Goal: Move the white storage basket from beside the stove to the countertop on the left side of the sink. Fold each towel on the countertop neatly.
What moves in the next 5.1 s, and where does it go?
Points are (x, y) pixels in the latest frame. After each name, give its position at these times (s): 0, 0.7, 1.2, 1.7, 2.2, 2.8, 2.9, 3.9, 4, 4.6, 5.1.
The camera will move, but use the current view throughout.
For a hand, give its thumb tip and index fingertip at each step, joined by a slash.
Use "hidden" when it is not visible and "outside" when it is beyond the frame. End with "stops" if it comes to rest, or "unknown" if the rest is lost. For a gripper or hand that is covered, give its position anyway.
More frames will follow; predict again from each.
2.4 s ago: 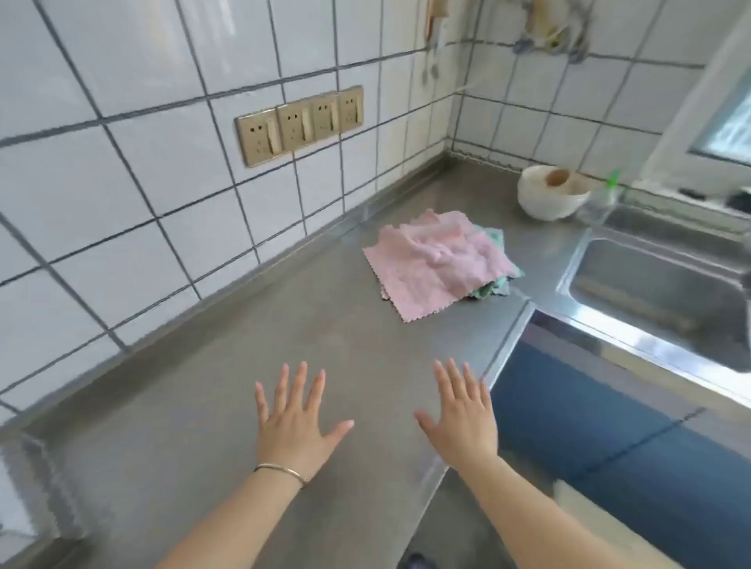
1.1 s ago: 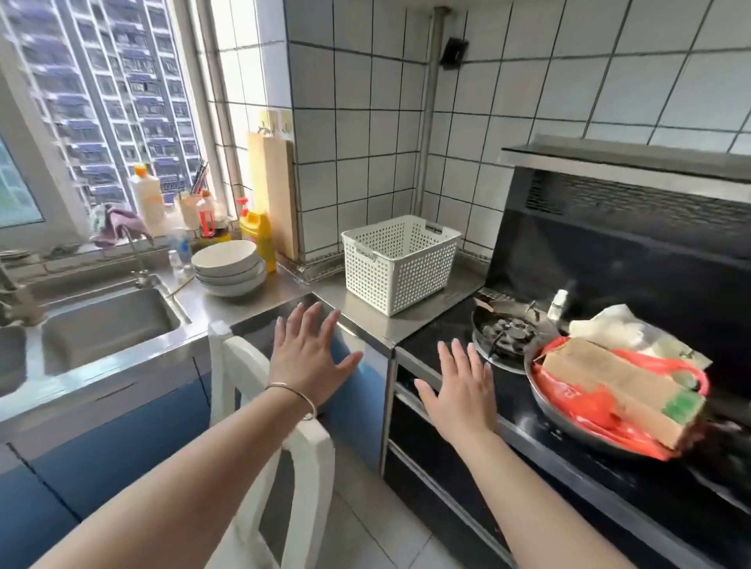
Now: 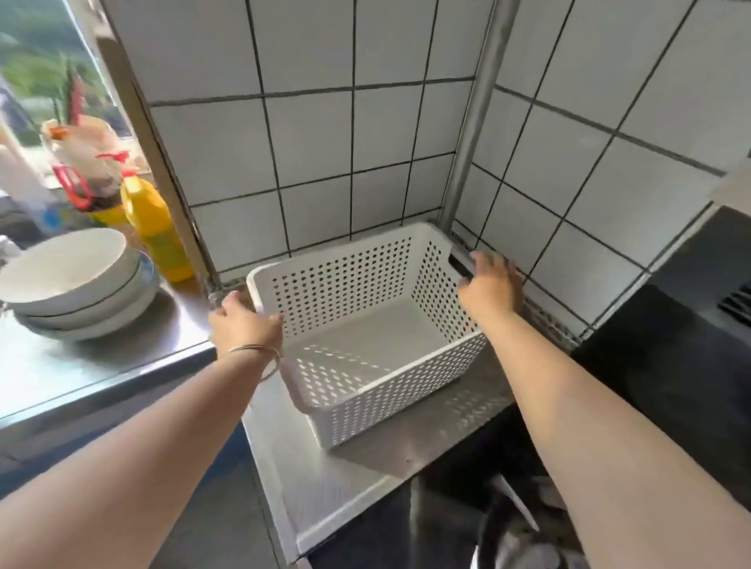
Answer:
white perforated storage basket: (366, 332) (352, 313) outside hidden hidden hidden hidden hidden hidden hidden hidden
left hand: (275, 312)/(238, 293) (216, 301)/(211, 324) outside unknown
right hand: (467, 278)/(476, 255) (437, 231)/(444, 250) (128, 181)/(176, 213) unknown

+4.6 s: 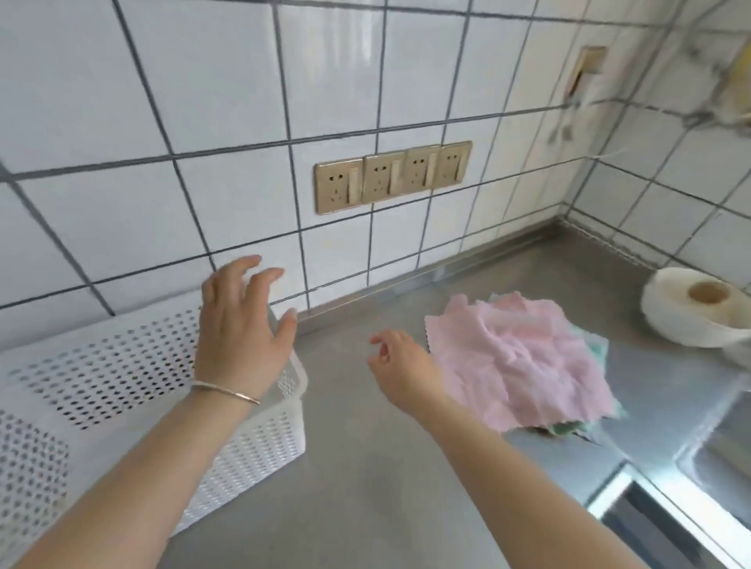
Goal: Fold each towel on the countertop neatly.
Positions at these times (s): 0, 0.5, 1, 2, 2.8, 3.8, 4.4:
pink and green towel: (507, 360) (507, 360) (497, 363) (488, 363) (455, 523) (441, 519) (452, 526)
left hand: (284, 307)/(272, 276) (498, 426)/(487, 401) (475, 457)/(482, 433) (451, 404)/(445, 405) outside (350, 536)/(353, 555) (367, 529)/(337, 518)
right hand: (377, 352)/(373, 339) (551, 467)/(535, 435) (547, 408)/(544, 413) (576, 364)/(576, 364) (551, 497)/(561, 525) (480, 454)/(495, 463) (497, 444)/(510, 445)

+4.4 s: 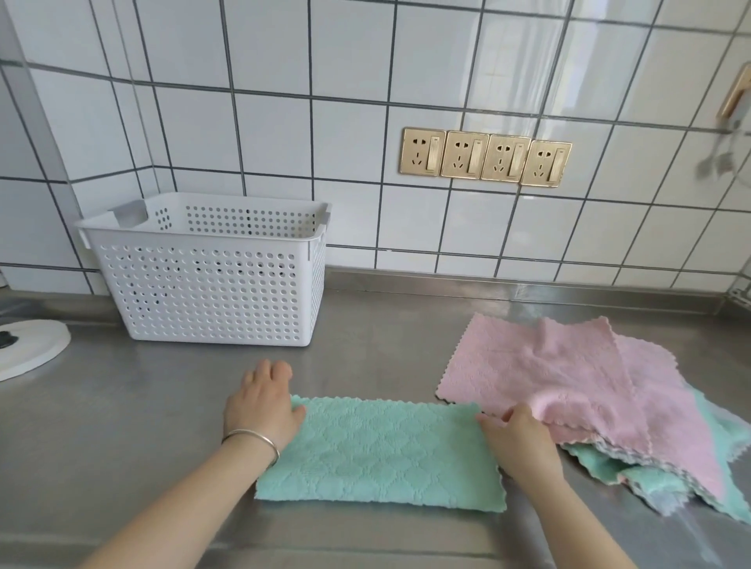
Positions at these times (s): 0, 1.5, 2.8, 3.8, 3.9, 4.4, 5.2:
pink and green towel: (385, 453) (322, 440) (120, 388) (104, 391) stops
pink and green towel: (546, 375) (546, 375) (546, 375) (546, 375) (546, 375) (583, 372) (484, 323)
left hand: (304, 398)/(287, 374) (298, 402)/(290, 400) (104, 378)/(82, 395) (367, 370)/(368, 361) (423, 387)/(425, 374) (464, 386)/(468, 385) (364, 233)/(357, 240)
right hand: (481, 413)/(500, 428) (367, 519)/(342, 453) (160, 427)/(154, 413) (410, 410)/(410, 391) (479, 434)/(478, 411) (551, 435)/(551, 432) (571, 286)/(578, 285)

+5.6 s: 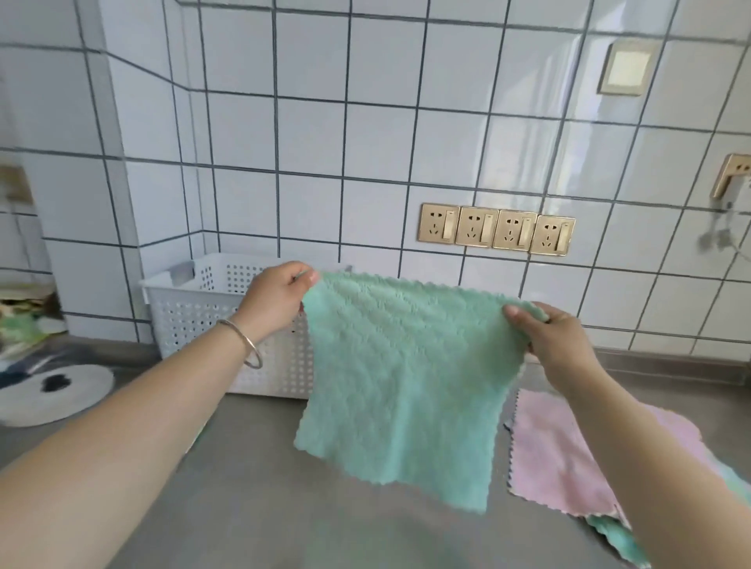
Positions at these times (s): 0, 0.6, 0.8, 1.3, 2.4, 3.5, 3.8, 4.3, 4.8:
pink and green towel: (405, 387) (406, 522) (413, 547) (416, 515) (423, 504) (360, 479) (358, 485) (369, 492) (250, 434)
left hand: (312, 274)/(309, 290) (275, 561)/outside (282, 559)/outside (331, 433)/(335, 443) (444, 495)/(443, 462) (336, 437)/(332, 439) (333, 460)/(325, 466) (345, 479)/(319, 472) (226, 417)/(203, 416)
right hand: (503, 307)/(506, 310) outside outside (498, 483)/(512, 501) (517, 507)/(537, 540) (391, 538)/(375, 475) (394, 519)/(375, 469) (408, 491)/(416, 467) (285, 428)/(294, 425)

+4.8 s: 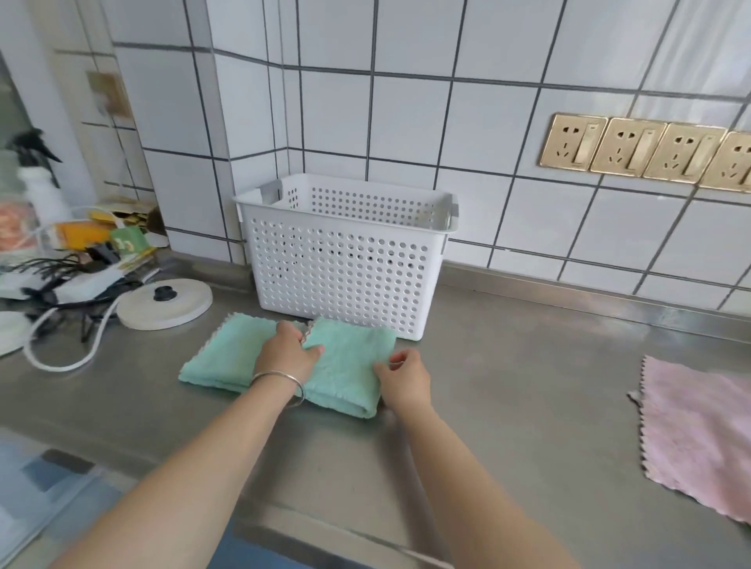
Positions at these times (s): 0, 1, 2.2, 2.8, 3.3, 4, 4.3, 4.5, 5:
pink and green towel: (702, 432) (702, 432) (693, 380) (543, 344) (530, 429) (527, 457) (523, 448) stops
left hand: (321, 345)/(298, 341) (605, 426)/(597, 401) (666, 319)/(671, 328) (497, 203)/(485, 234) (452, 416)/(435, 422) (449, 398)/(440, 407) (447, 384)/(435, 378) (443, 384)/(431, 378) (432, 389)/(428, 385)
right hand: (380, 364)/(390, 363) (687, 470)/(678, 437) outside (738, 264)/(738, 288) (707, 517)/(728, 542) (679, 471)/(701, 497) (653, 442)/(665, 458) (643, 436)/(660, 456) (633, 430)/(662, 460)

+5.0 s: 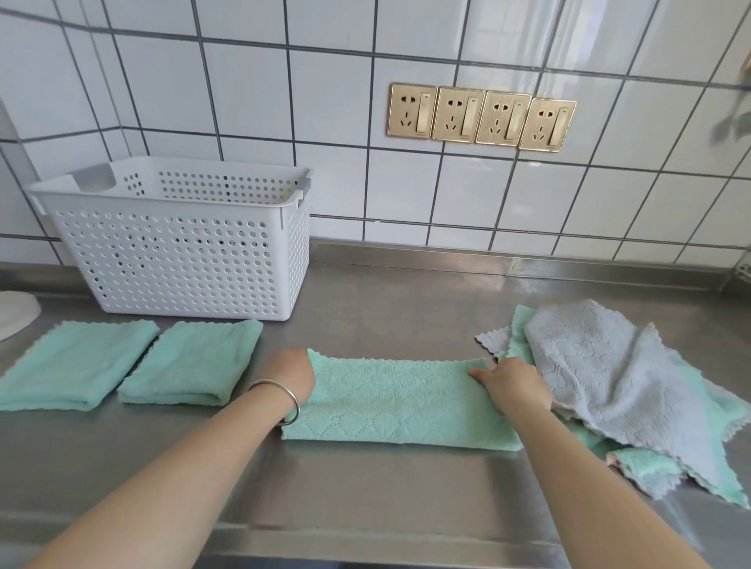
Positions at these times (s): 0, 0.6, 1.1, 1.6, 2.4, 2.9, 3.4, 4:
pink and green towel: (401, 402) (399, 401) (389, 406) (336, 391) (353, 398) (240, 330) (75, 342) (85, 351)
left hand: (296, 364)/(297, 361) (418, 415)/(409, 372) (413, 356)/(406, 364) (312, 351)/(294, 367) (329, 381)/(283, 374) (209, 314)/(195, 320) (33, 323)/(18, 319) (48, 346)/(30, 340)
right hand: (473, 366)/(495, 387) (479, 412)/(507, 422) (456, 390)/(445, 373) (386, 414)/(360, 361) (392, 395)/(401, 388) (271, 323)/(279, 333) (108, 341)/(112, 348) (126, 357)/(168, 341)

